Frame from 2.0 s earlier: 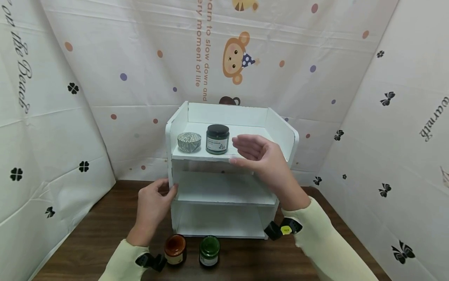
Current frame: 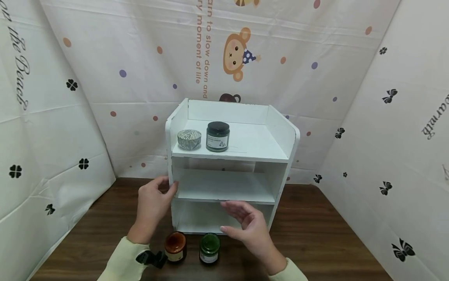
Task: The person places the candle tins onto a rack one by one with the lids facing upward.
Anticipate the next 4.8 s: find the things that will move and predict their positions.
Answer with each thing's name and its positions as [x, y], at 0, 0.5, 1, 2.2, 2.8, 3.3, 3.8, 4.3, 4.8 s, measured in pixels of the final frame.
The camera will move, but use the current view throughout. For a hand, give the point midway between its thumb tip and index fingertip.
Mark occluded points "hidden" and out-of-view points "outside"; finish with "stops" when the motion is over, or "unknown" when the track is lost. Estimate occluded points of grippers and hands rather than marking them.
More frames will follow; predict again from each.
right hand: [225, 218] [219, 230] [216, 237] [208, 244] stops

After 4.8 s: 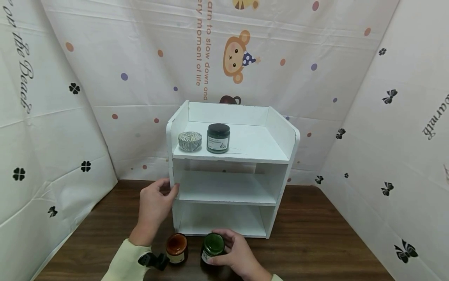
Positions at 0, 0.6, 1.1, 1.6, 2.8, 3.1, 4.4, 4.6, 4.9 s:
green glass candle jar with black lid: [212, 248] [212, 248] [213, 245] [214, 244] [216, 239] stops
right hand: [211, 248] [211, 248] [213, 246] [214, 244] [218, 240] stops

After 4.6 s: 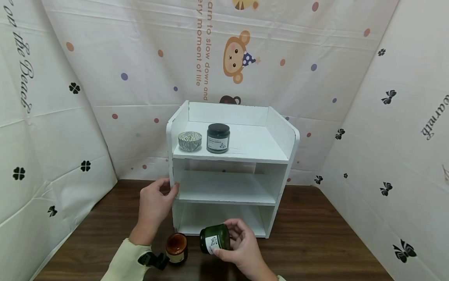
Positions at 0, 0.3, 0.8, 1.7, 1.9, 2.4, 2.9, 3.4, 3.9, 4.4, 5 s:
green glass candle jar with black lid: [215, 240] [216, 238] [216, 240] [217, 238] [218, 237] [218, 238] [219, 236] [220, 235] [221, 234] stops

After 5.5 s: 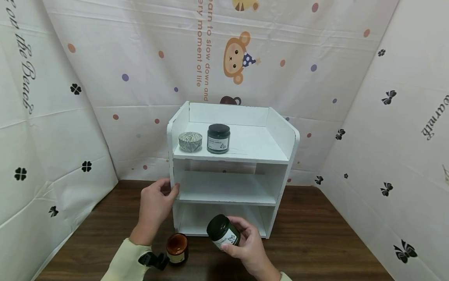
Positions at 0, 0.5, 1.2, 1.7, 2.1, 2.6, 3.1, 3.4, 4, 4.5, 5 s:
green glass candle jar with black lid: [224, 233] [225, 232] [226, 231] [224, 231] [226, 231] [224, 231] [227, 227] [229, 223] [231, 217] [235, 211] [236, 204]
right hand: [223, 235] [225, 233] [226, 233] [225, 233] [226, 233] [225, 234] [228, 229] [230, 225] [233, 219] [236, 212] [237, 204]

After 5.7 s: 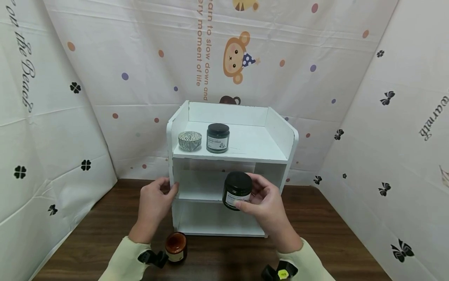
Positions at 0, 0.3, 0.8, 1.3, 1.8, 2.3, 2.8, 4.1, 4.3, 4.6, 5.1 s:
green glass candle jar with black lid: [237, 191] [238, 186] [240, 174] [242, 166] [245, 156] [247, 148] [247, 141] stops
right hand: [239, 191] [240, 185] [242, 174] [244, 165] [247, 155] [248, 145] [246, 139] stops

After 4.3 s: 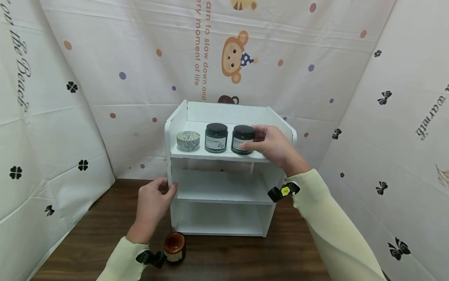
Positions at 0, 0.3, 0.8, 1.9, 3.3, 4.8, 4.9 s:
right hand: [244, 139] [243, 139] [244, 138] [254, 156] [213, 219] [174, 242] [172, 243]

